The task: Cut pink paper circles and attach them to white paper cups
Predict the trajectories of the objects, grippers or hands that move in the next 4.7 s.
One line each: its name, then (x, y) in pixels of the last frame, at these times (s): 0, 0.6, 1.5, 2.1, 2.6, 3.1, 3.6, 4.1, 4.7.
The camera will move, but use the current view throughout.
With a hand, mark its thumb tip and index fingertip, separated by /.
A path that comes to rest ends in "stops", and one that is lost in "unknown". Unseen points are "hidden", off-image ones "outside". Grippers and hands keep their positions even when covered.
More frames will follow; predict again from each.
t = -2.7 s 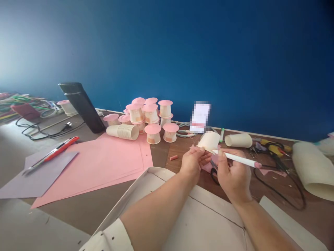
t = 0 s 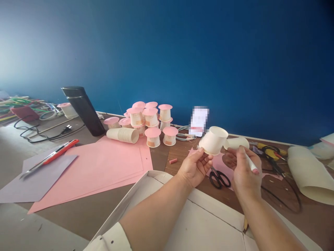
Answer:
white marker with pink end: (250, 163) (234, 169) stops
left hand: (203, 148)/(206, 149) (207, 150)/(209, 152) (217, 152)/(218, 158) (215, 154)/(218, 157) (207, 148)/(211, 155) (208, 150)/(210, 151) (211, 150)/(213, 152) (213, 152)/(216, 156) (214, 152)/(216, 156)
right hand: (240, 149)/(238, 146) (222, 157)/(219, 151) (217, 158)/(218, 156) stops

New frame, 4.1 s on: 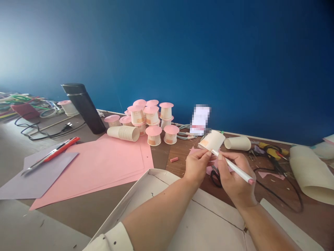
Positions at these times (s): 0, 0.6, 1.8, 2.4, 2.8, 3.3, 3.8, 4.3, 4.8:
white marker with pink end: (234, 167) (235, 167) (237, 164) (237, 164) (237, 163) (239, 162) (241, 162) (239, 162) (238, 161)
left hand: (215, 151)/(217, 154) (215, 151)/(217, 155) (209, 148)/(211, 151) (209, 149)/(210, 151) (209, 147)/(209, 152) (209, 148)/(209, 152) (205, 148)/(208, 150) stops
right hand: (220, 156)/(221, 154) (220, 156)/(221, 155) (221, 155)/(222, 153) (223, 154)/(223, 153) (223, 154)/(223, 153) (225, 153)/(225, 153) (226, 153)/(226, 152) (224, 154)/(223, 154) (222, 154)/(221, 153)

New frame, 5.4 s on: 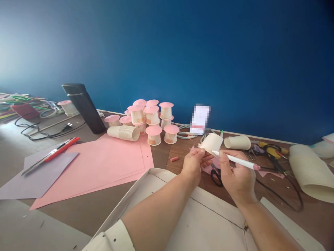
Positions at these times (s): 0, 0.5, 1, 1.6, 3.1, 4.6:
white paper cup: (211, 144) (208, 144) (211, 144) (208, 144) (201, 145) (196, 147)
left hand: (204, 149)/(207, 150) (199, 148)/(203, 148) (201, 148)/(206, 148) (199, 148)/(203, 149) (196, 150)/(196, 151) (189, 151)/(186, 147)

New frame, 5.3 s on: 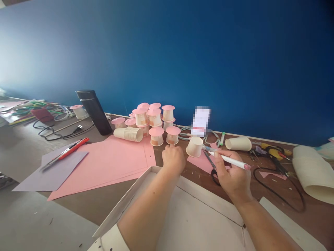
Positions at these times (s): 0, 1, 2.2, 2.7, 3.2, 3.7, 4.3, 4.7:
white marker with pink end: (230, 160) (229, 159) (223, 157) (220, 155) (218, 155) (218, 155) (220, 156) (221, 155)
right hand: (216, 154)/(216, 153) (214, 154)/(214, 154) (209, 154)/(208, 159) (208, 154)/(207, 160) (206, 155)/(205, 158) (205, 155)/(204, 158) (209, 153)/(208, 157) (212, 152)/(212, 162)

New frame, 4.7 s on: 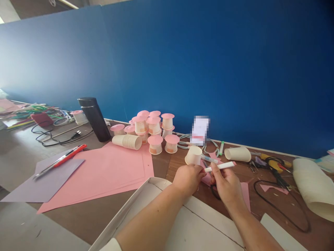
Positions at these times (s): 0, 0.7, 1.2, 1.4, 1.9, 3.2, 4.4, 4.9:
white marker with pink end: (220, 167) (220, 166) (220, 166) (220, 165) (221, 167) (218, 169) (217, 168) (213, 168)

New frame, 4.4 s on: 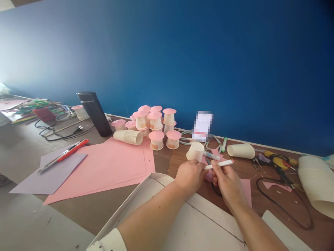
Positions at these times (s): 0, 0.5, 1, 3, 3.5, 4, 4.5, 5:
white marker with pink end: (219, 165) (215, 165) (211, 166) (208, 166) (207, 166) (205, 167) (202, 167) (192, 166)
left hand: (207, 170)/(203, 172) (203, 171)/(199, 173) (199, 171)/(196, 171) (198, 174)/(195, 170) (199, 172)/(195, 170) (196, 171)/(194, 170) (190, 175)/(190, 170) (181, 171)/(182, 165)

